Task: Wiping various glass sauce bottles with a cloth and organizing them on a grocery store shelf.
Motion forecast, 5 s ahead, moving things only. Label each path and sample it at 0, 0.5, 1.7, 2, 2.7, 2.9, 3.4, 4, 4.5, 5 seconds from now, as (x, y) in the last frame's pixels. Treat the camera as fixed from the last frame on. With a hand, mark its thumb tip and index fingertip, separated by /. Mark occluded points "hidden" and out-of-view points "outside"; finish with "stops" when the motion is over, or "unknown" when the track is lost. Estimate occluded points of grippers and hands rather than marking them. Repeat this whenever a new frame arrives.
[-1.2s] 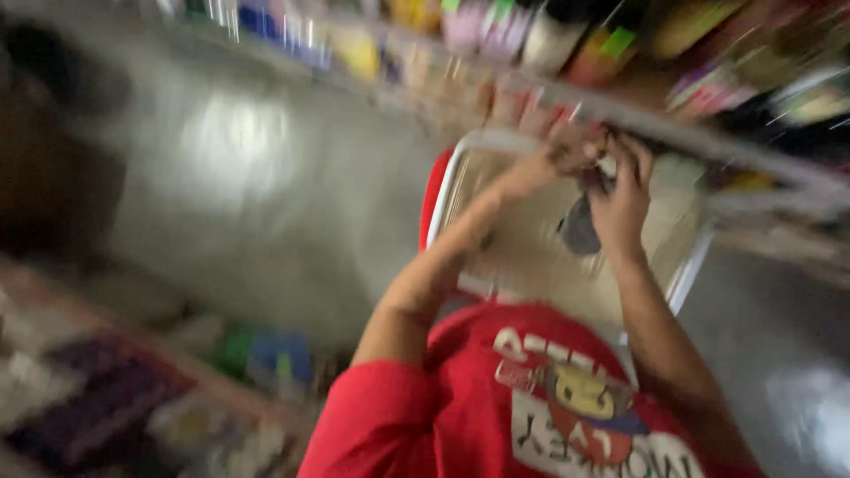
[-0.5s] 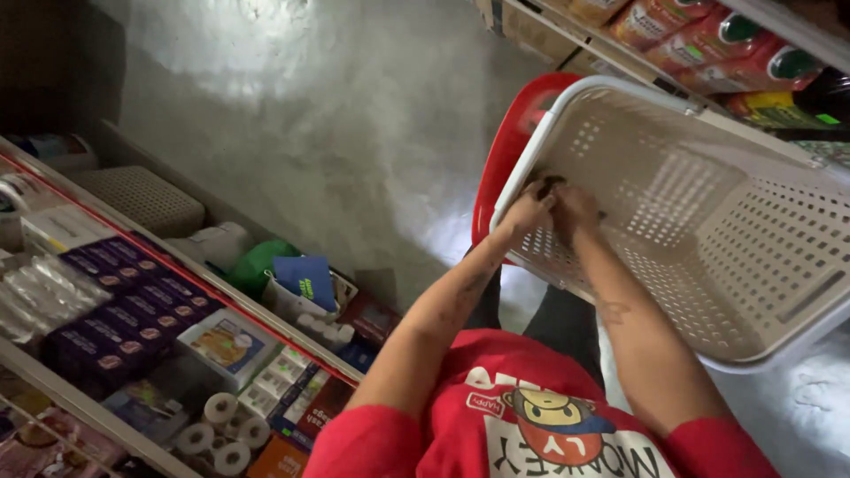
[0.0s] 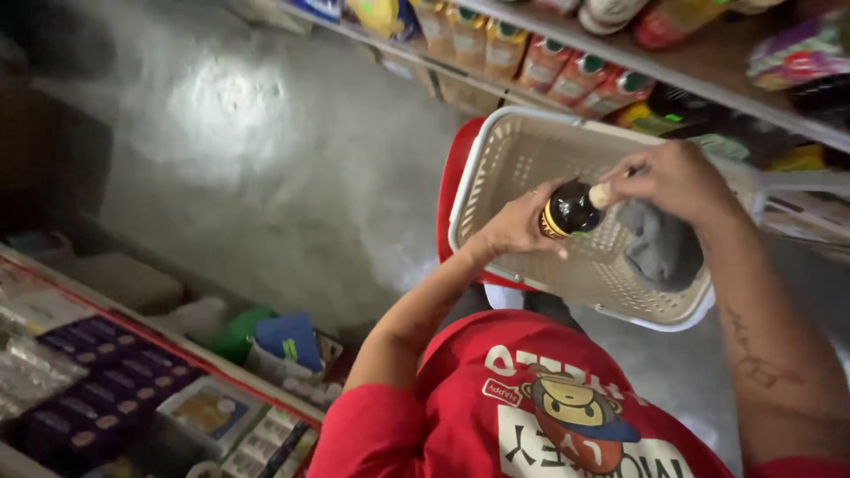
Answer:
dark Worcestershire sauce bottle with yellow label: (571, 210) (651, 195) (715, 171) (727, 198) (771, 190) (780, 151) (757, 124) (823, 144) (780, 96) (798, 84)
gray cloth: (659, 244) (763, 191) (696, 224) (746, 209) (801, 200) (734, 227) (683, 246) (818, 165) (743, 220) (709, 232)
left hand: (564, 257)/(570, 177) (676, 178)/(659, 124) (766, 140)/(731, 122) (798, 164)/(742, 153) (824, 136)/(788, 138) outside/(775, 71) (788, 85)/(789, 79) (845, 108)/(807, 107) (754, 64)/(775, 39) (794, 162)/(797, 47)
right hand: (609, 193)/(608, 179) (819, 165)/outside (714, 208)/(748, 169) outside/(828, 100) outside (757, 204)/(809, 153) (777, 174)/(740, 144) outside outside/(804, 93) (807, 164)/(775, 127)

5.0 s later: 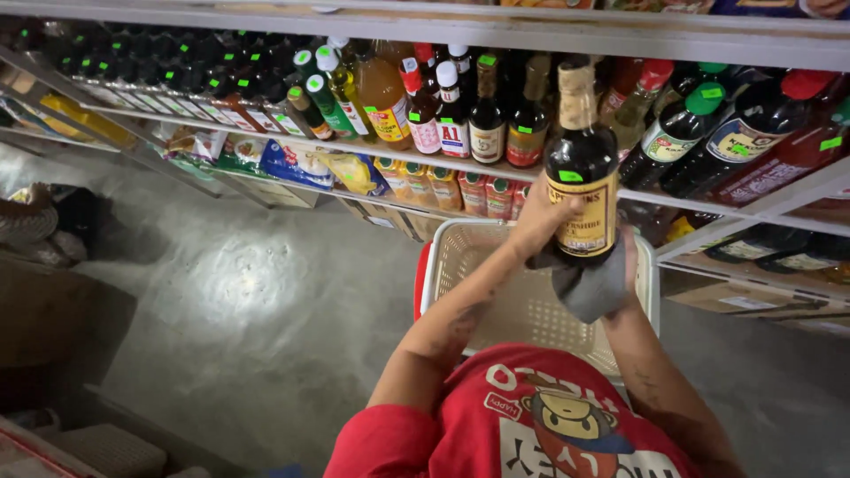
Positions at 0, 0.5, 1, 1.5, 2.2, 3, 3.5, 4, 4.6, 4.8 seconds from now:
dark Worcestershire sauce bottle with yellow label: (582, 173) (573, 191) (640, 220) (593, 182) (590, 155) (590, 137) (590, 134) (587, 135) (586, 134) (582, 127)
gray cloth: (588, 283) (593, 244) (607, 277) (582, 238) (567, 226) (563, 232) (571, 249) (573, 270) (572, 268) (581, 244)
left hand: (584, 213)/(569, 154) (580, 196)/(567, 172) (631, 259)/(636, 176) (583, 215)/(582, 161) (587, 174)/(564, 150) (581, 168)/(561, 146) (569, 198)/(560, 165) (579, 205)/(562, 173) (578, 201)/(561, 171) (576, 193)/(569, 171)
right hand: (625, 221)/(596, 202) (613, 196)/(606, 178) (606, 242)/(629, 219) (579, 198)/(614, 163) (570, 189)/(610, 162) (575, 188)/(604, 153) (575, 213)/(596, 167) (565, 229)/(581, 182) (561, 215)/(576, 182) (589, 205)/(594, 180)

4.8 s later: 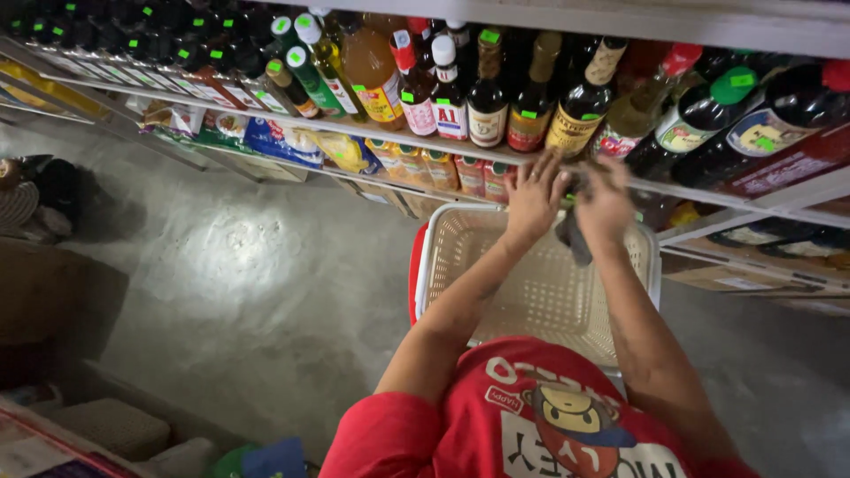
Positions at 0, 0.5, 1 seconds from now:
gray cloth: (572, 231) (614, 156) (565, 253)
clear bottle with red cap and pink label: (639, 109) (636, 107) (572, 200)
left hand: (569, 177)/(563, 152) (588, 145)/(593, 126) (520, 215)/(561, 209)
right hand: (583, 190)/(588, 163) (623, 101)/(666, 64) (580, 217)/(612, 198)

